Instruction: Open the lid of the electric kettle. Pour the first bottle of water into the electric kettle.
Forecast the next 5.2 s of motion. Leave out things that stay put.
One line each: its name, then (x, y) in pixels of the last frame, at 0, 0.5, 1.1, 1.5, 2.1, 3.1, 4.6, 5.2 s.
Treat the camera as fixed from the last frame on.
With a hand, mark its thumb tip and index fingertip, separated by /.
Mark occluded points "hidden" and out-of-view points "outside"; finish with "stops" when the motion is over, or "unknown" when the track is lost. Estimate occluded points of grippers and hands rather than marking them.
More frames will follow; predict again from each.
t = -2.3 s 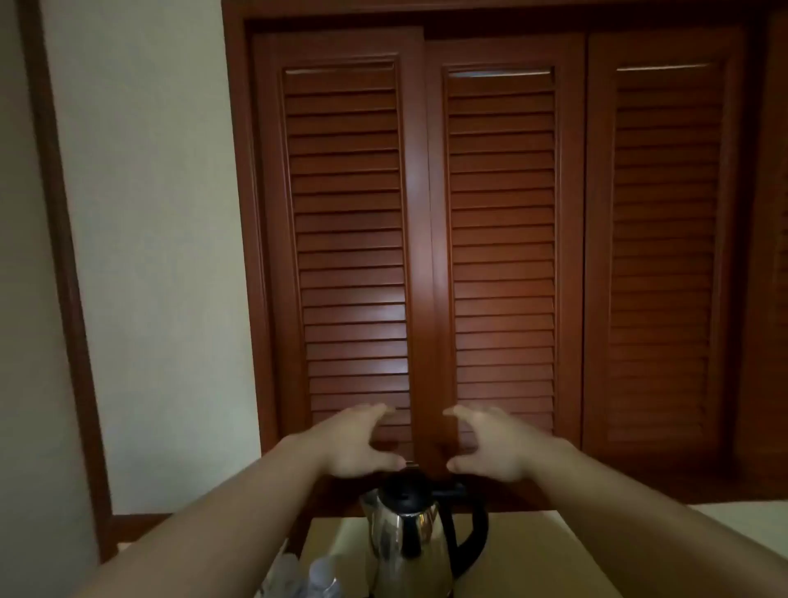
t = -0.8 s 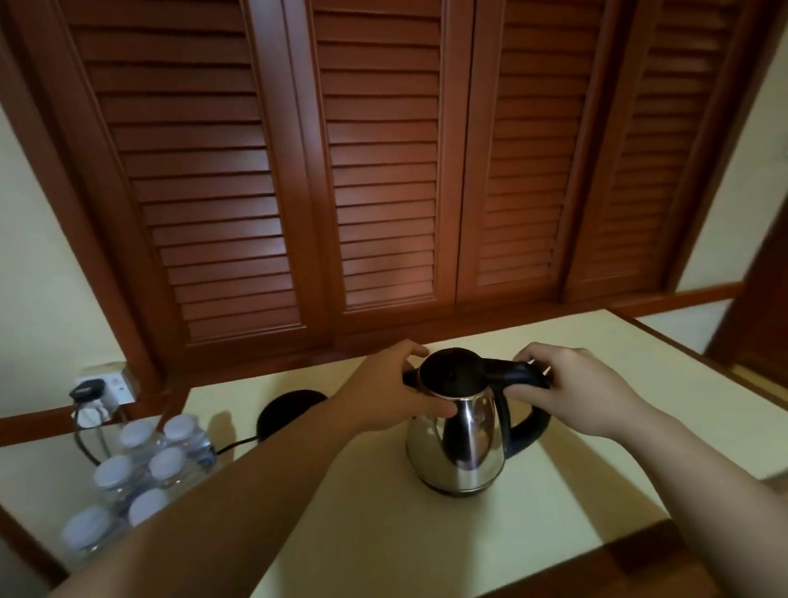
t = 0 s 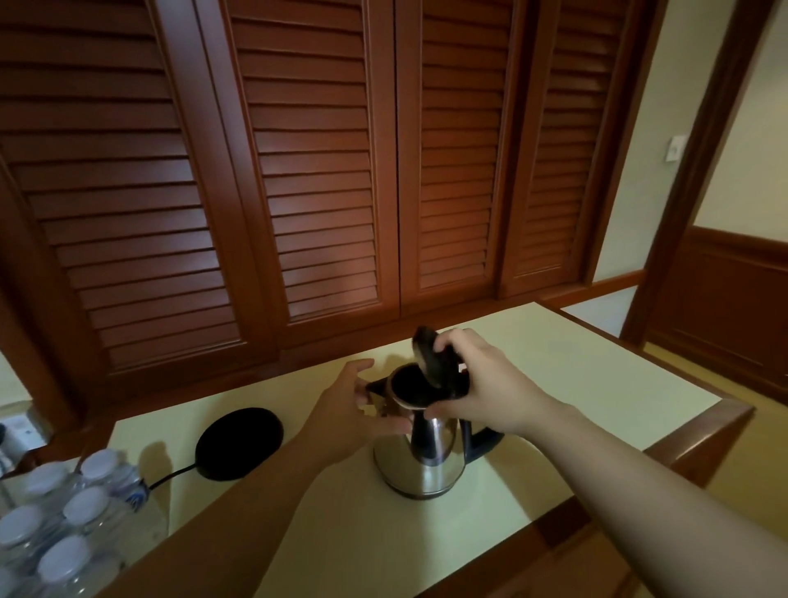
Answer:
hinged kettle lid: (433, 358) (476, 348) stops
small plastic water bottle: (12, 591) (12, 591) (12, 591) outside outside (317, 520) (335, 411) (353, 373)
white bottle cap: outside outside outside outside outside (306, 465) hidden hidden
left hand: (411, 426)/(377, 362) (395, 442)/(362, 399) outside/(262, 595) outside outside (341, 531)/(322, 511) (361, 423)/(339, 386) (377, 396)/(370, 343)
right hand: (430, 415)/(432, 352) (468, 465)/(490, 420) (300, 568)/(303, 529) (306, 562)/(301, 510) (335, 586)/(322, 529) (304, 487)/(302, 479) (465, 518)/(477, 448) (470, 513)/(480, 448)

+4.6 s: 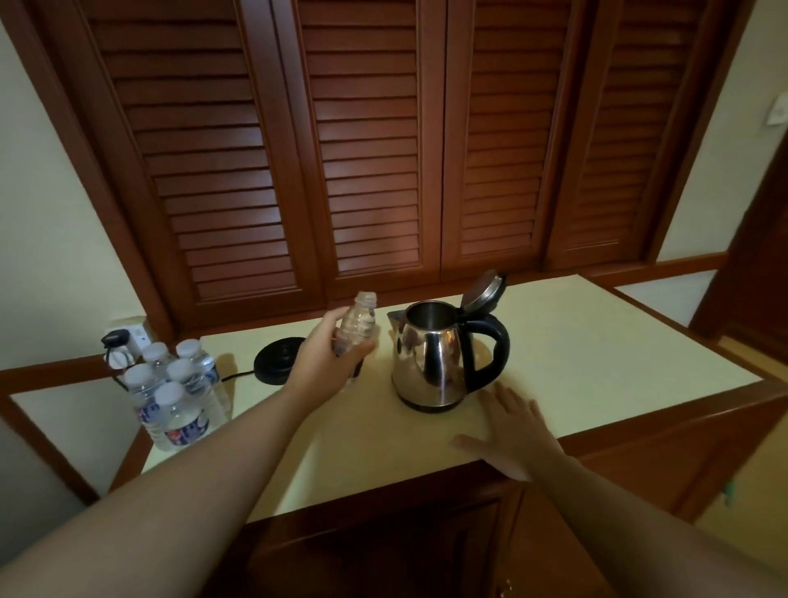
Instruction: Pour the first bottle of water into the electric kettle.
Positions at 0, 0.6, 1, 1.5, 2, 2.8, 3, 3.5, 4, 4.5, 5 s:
small plastic water bottle: (355, 333) (374, 307) (366, 298) (367, 293) (376, 290) (387, 279) (389, 282) (377, 307) (335, 400) (330, 408) (341, 418)
left hand: (372, 342)/(358, 311) (389, 324)/(389, 282) (380, 316)/(388, 273) (376, 311)/(388, 270) (380, 305)/(397, 266) (384, 294)/(413, 262) (385, 295)/(416, 263) (392, 329)/(387, 294) (348, 412)/(332, 378) (341, 432)/(334, 394) (353, 445)/(353, 399)
right hand: (454, 432)/(480, 387) (461, 431)/(483, 387) (461, 430)/(482, 387) (461, 430)/(481, 388) (462, 428)/(482, 387) (463, 427)/(482, 388) (463, 427)/(482, 387) (463, 426)/(480, 389) (401, 447)/(409, 426) (368, 392)/(372, 387) (368, 408)/(360, 391)

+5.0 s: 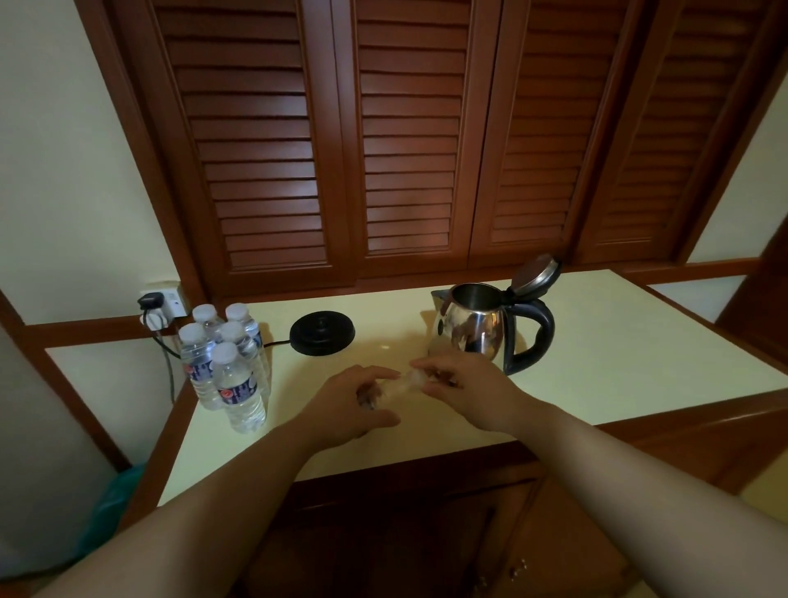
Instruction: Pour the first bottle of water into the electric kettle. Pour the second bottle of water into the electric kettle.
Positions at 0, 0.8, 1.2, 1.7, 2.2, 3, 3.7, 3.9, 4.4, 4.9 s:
small plastic water bottle: (385, 390) (448, 399) (552, 385) (633, 317) (596, 315) stops
small plastic water bottle: (238, 390) (238, 390) (238, 390) (238, 390) (238, 390) (238, 390) (237, 383) (269, 385) (371, 383) (376, 385)
white bottle cap: (417, 377) (481, 386) (586, 367) (637, 286) (599, 285) stops
white bottle cap: (224, 353) (224, 353) (224, 353) (224, 353) (224, 353) (224, 353) (226, 350) (260, 352) (373, 350) (376, 351)
left hand: (400, 415)/(399, 372) (469, 425)/(471, 382) (582, 411)/(561, 360) (584, 409)/(560, 390) (581, 410)/(558, 391) (426, 443)/(417, 409) (271, 396)/(230, 380) (299, 397)/(272, 388) (394, 409)/(362, 399) (396, 410)/(367, 399)
right hand: (419, 380)/(409, 364) (480, 381)/(478, 383) (578, 370)/(579, 370) (635, 293)/(637, 292) (593, 292)/(605, 270) (445, 430)/(442, 408) (371, 435)/(374, 402) (375, 434)/(376, 403) (348, 352)/(379, 348) (375, 352)/(360, 350)

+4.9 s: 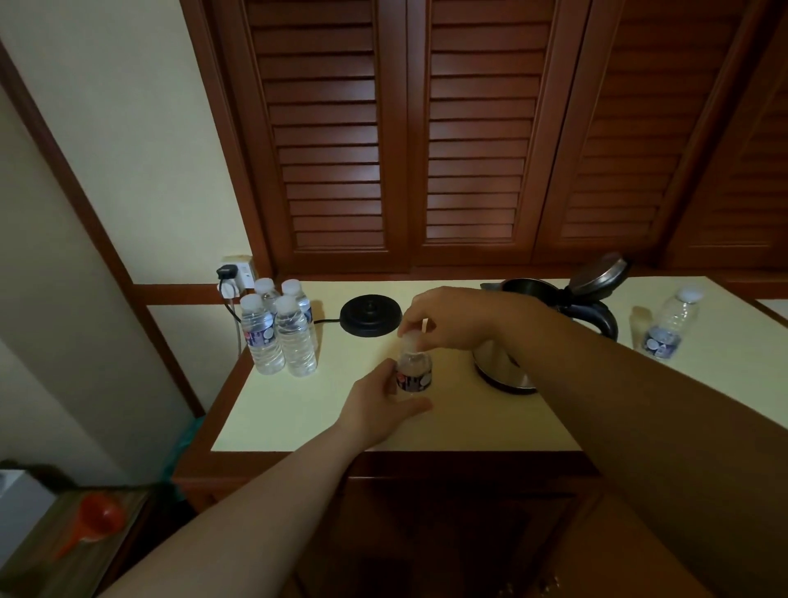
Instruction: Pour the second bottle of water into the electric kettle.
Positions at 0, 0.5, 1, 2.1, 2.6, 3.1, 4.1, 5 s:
small plastic water bottle: (414, 372) (415, 373) (415, 372) (477, 271) (479, 268) (482, 262) (510, 257) (474, 296)
white bottle cap: (412, 338) (423, 327) (433, 317) hidden (466, 407) stops
left hand: (430, 400)/(403, 384) (431, 400)/(405, 385) (430, 403)/(401, 390) (493, 292)/(485, 256) (484, 286)/(493, 244) (484, 279)/(500, 235) (498, 265)/(538, 236) (489, 312)/(467, 291)
right hand: (412, 339)/(398, 335) (402, 336)/(415, 325) (430, 319)/(421, 304) (539, 413)/(571, 373) (541, 412)/(568, 374) (543, 414)/(567, 373) (544, 413)/(567, 376) (546, 411)/(563, 388)

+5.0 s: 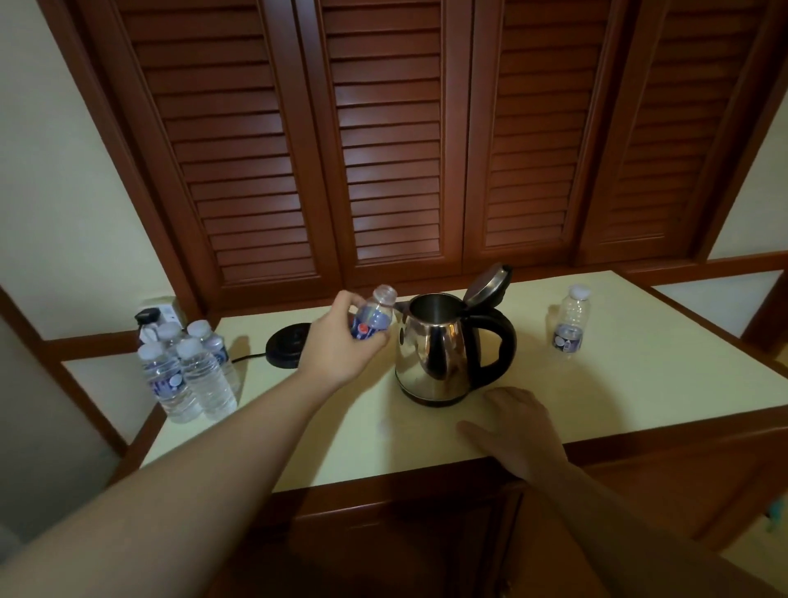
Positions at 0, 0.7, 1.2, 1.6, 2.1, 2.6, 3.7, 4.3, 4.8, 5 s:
small plastic water bottle: (371, 318) (489, 375) (620, 332) (613, 320) (606, 314) (606, 314) (626, 310) (662, 313) (656, 312) (653, 318)
white bottle cap: (388, 428) (388, 428) (388, 428) (388, 428) (388, 428) hidden (619, 304) (630, 293) (630, 303) (629, 300)
left hand: (391, 332)/(368, 313) (455, 383)/(446, 375) (481, 427)/(473, 419) (478, 427)/(466, 418) (478, 433)/(461, 428) (406, 418)/(385, 408) (619, 306)/(610, 294) (629, 294)/(613, 279) (625, 301)/(609, 308) (618, 314)/(608, 294)
right hand: (460, 421)/(480, 394) (475, 413)/(489, 392) (598, 364)/(616, 348) (592, 346)/(612, 339) (585, 347)/(621, 319) (541, 388)/(550, 380) (607, 334)/(620, 330) (654, 332)/(663, 309) (652, 332)/(663, 307) (656, 339)/(659, 324)

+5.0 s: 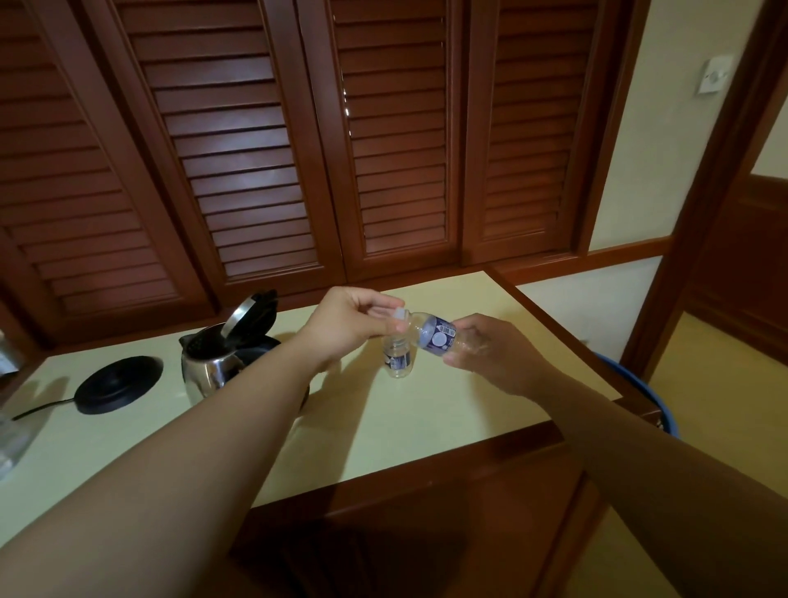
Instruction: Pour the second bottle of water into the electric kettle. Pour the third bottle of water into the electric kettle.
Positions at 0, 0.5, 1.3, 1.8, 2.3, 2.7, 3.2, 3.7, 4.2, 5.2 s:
small plastic water bottle: (440, 335) (436, 352) (441, 334) (424, 330) stops
small plastic water bottle: outside outside outside outside outside outside outside outside (56, 469) (126, 450)
white bottle cap: (400, 321) (393, 343) (428, 302) (421, 301) stops
left hand: (399, 335)/(398, 312) (397, 335)/(392, 338) (398, 389)/(380, 375) (390, 425)/(380, 397) (365, 444)/(363, 422) (206, 493)/(217, 474) outside outside (52, 507)/(51, 477) (121, 490)/(122, 452)
right hand: (446, 357)/(454, 339) (440, 373)/(448, 353) (437, 361)/(446, 346) (418, 357)/(430, 347) (382, 414)/(392, 410) (221, 486)/(230, 482) (118, 504)/(158, 452) (127, 503)/(158, 453) (86, 454)/(111, 429) (44, 436)/(98, 420)

